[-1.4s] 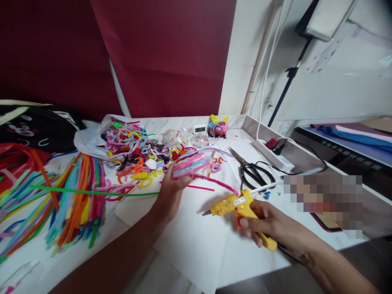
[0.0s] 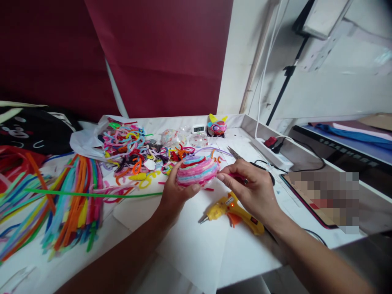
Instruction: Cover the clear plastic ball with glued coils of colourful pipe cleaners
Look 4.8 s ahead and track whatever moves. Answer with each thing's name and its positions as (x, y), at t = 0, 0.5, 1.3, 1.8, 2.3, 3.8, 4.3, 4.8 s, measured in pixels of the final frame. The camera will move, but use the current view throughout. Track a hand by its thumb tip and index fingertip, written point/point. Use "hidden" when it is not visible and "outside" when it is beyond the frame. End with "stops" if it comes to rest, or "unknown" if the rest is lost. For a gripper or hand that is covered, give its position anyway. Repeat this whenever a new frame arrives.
plastic ball wrapped in colourful pipe cleaners: (197, 171) (198, 172) (201, 173) (202, 174) (202, 172) (203, 177) stops
hot pink pipe cleaner: (216, 176) (219, 175) (231, 172) hidden hidden hidden hidden hidden
left hand: (200, 184)/(186, 160) (200, 185)/(187, 160) (202, 188)/(189, 160) (198, 185)/(191, 159) (194, 182)/(195, 163) (205, 188)/(196, 165) (207, 190)/(198, 165) (207, 190)/(197, 166)
right hand: (220, 175)/(221, 178) (221, 175)/(221, 178) (220, 180)/(227, 175) (218, 178)/(219, 162) (214, 174)/(214, 159) (207, 190)/(216, 161) (208, 194)/(217, 162) (208, 194)/(216, 165)

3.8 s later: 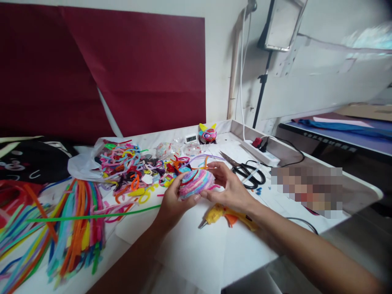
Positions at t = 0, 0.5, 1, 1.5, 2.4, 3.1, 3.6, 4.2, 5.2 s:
plastic ball wrapped in colourful pipe cleaners: (197, 184) (197, 184) (196, 186) (195, 185) (189, 181) (185, 180) (186, 183) (190, 181) (195, 187)
left hand: (199, 193)/(190, 173) (201, 195)/(192, 174) (201, 196)/(191, 174) (197, 192)/(189, 174) (186, 180)/(185, 170) (179, 176)/(181, 169) (177, 177)/(183, 172) (196, 189)/(183, 173) (203, 198)/(191, 175)

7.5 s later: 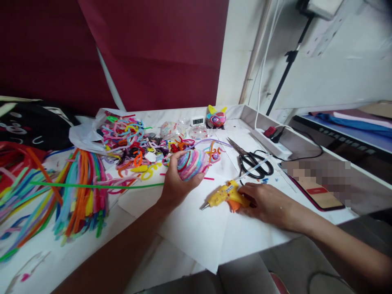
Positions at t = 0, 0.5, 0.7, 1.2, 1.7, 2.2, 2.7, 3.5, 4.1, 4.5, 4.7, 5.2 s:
plastic ball wrapped in colourful pipe cleaners: (192, 164) (184, 160) (184, 163) (190, 168) (193, 169) stops
yellow hot glue gun: (229, 194) (228, 191) (239, 170) (243, 161) (244, 171) (241, 174) (240, 177) (243, 174) (240, 178) (240, 178) (241, 177) (243, 174)
left hand: (202, 173)/(187, 154) (191, 164)/(180, 154) (185, 160)/(181, 154) (188, 162)/(188, 156) (192, 165)/(191, 157) (196, 167)/(192, 157) (198, 168)/(192, 158) stops
right hand: (238, 207)/(243, 205) (242, 201)/(240, 195) (253, 189)/(250, 176) (238, 178)/(239, 169) (235, 188)/(234, 178) (235, 189)/(233, 182) (237, 190)/(234, 182) (239, 186)/(237, 181) (240, 190)/(236, 182) (240, 190)/(236, 183) (241, 189)/(237, 182) (242, 186)/(238, 180)

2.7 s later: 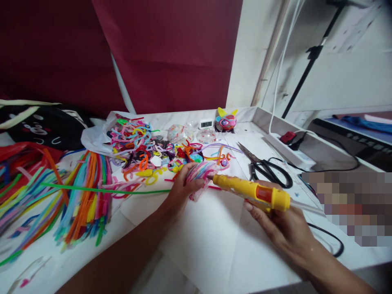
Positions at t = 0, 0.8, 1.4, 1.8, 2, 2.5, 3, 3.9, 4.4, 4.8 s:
right hand: (250, 207)/(246, 198) (253, 202)/(250, 197) (253, 208)/(249, 198) (253, 207)/(249, 198) (255, 206)/(250, 198) (257, 203)/(252, 195) (256, 207)/(251, 199) (257, 204)/(253, 194) (257, 204)/(253, 195) (256, 207)/(252, 199)

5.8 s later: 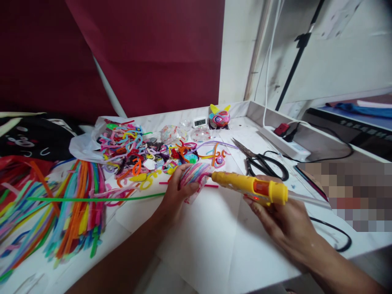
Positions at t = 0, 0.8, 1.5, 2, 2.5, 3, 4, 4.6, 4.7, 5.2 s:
plastic ball wrapped in colourful pipe cleaners: (195, 178) (186, 175) (181, 172) (183, 173) (191, 174) (195, 179) (196, 182) (198, 186) (199, 186) (201, 190)
yellow hot glue gun: (251, 186) (256, 186) (220, 224) (217, 209) (220, 212) stops
left hand: (199, 182)/(193, 166) (189, 176)/(184, 162) (186, 174)/(180, 160) (187, 174)/(181, 160) (201, 187)/(187, 162) (205, 191)/(191, 165) (207, 195)/(196, 168) (207, 201)/(198, 169) (208, 203)/(199, 169) (209, 210)/(202, 172)
right hand: (252, 201)/(247, 192) (250, 207)/(261, 207) (224, 253)/(225, 238) (221, 222)/(228, 223) (213, 187)/(217, 179) (212, 188)/(216, 191) (220, 187)/(216, 190) (216, 193)/(224, 193) (215, 196)/(228, 191) (218, 204)/(232, 194)

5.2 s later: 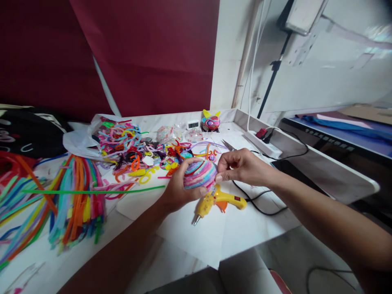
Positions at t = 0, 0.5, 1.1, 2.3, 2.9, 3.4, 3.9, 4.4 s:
plastic ball wrapped in colourful pipe cleaners: (200, 175) (202, 178) (196, 172) (199, 164) (214, 147) (217, 146) (218, 143) (213, 146)
left hand: (207, 189)/(200, 162) (209, 191)/(202, 165) (204, 185)/(193, 158) (203, 179)/(190, 153) (191, 155)/(203, 151) unknown
right hand: (215, 182)/(224, 177) (217, 186)/(224, 181) (210, 175)/(215, 181) (212, 157)/(215, 171) (229, 142)/(231, 156) (232, 142)/(234, 154) (231, 142)/(232, 153) (226, 143)/(225, 157)

